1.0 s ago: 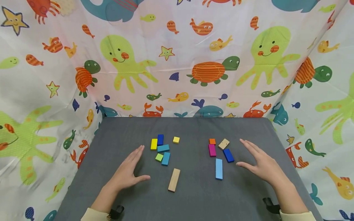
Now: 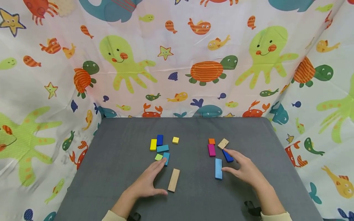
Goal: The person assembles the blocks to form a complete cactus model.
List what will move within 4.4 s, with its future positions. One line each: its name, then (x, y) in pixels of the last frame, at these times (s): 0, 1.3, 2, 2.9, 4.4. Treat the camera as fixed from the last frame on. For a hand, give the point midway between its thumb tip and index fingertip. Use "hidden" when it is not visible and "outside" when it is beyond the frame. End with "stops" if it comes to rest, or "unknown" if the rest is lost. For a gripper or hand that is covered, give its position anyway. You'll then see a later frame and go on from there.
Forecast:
long natural wood block: (174, 180) (174, 180) (184, 182) (192, 187) (192, 187)
left hand: (169, 175) (177, 179) (186, 180) (194, 186) (194, 189)
right hand: (223, 159) (217, 165) (217, 166) (218, 166) (215, 165)

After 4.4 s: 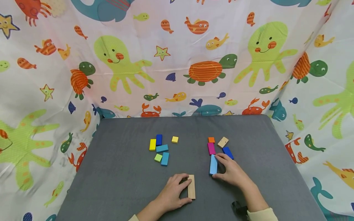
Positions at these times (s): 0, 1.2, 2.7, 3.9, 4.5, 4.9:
long light blue block: (213, 165) (195, 163) (190, 165) stops
left hand: (194, 189) (194, 189) (194, 188) (194, 188) (193, 178) (193, 178)
right hand: (214, 164) (195, 163) (191, 164) (191, 163) (194, 156) (203, 145)

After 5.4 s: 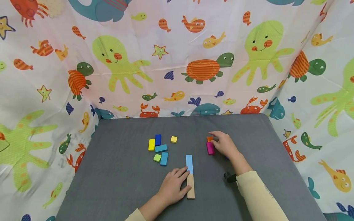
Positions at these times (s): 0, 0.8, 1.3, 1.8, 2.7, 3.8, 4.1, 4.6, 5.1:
small orange block: (210, 139) (210, 139) (205, 137) (197, 140) (190, 148) (189, 152) stops
right hand: (211, 137) (212, 138) (207, 137) (199, 140) (191, 147) (190, 150) (190, 150) (190, 148) (194, 147)

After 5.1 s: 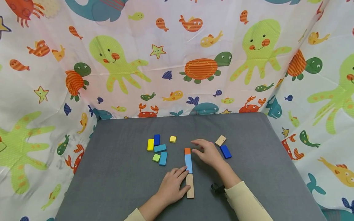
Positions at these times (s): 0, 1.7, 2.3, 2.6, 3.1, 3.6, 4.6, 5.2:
dark blue block: (226, 152) (226, 150) (226, 151) (226, 151) (225, 151) (217, 151) (200, 159) (198, 159)
right hand: (193, 146) (224, 147) (227, 153) (228, 155) (228, 152) (220, 151) (204, 158) (202, 158)

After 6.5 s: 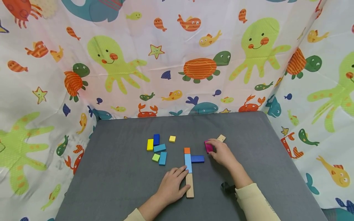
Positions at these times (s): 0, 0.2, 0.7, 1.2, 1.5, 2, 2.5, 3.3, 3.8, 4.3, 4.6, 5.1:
magenta block: (209, 147) (208, 147) (208, 147) (208, 147) (206, 145) (203, 146) (201, 148) stops
right hand: (208, 147) (209, 146) (210, 146) (209, 147) (208, 146) (205, 146) (202, 148) (202, 147) (202, 148) (203, 145) (207, 142) (217, 137)

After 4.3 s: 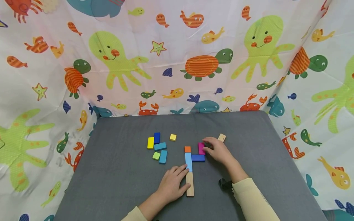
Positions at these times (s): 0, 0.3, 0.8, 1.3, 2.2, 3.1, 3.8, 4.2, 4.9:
short natural wood block: (222, 138) (222, 138) (222, 138) (221, 139) (219, 139) (210, 137) (204, 135) (202, 136) (201, 137)
right hand: (204, 144) (208, 141) (218, 136) (222, 136) (220, 138) (211, 135) (205, 135) (203, 135) (201, 136)

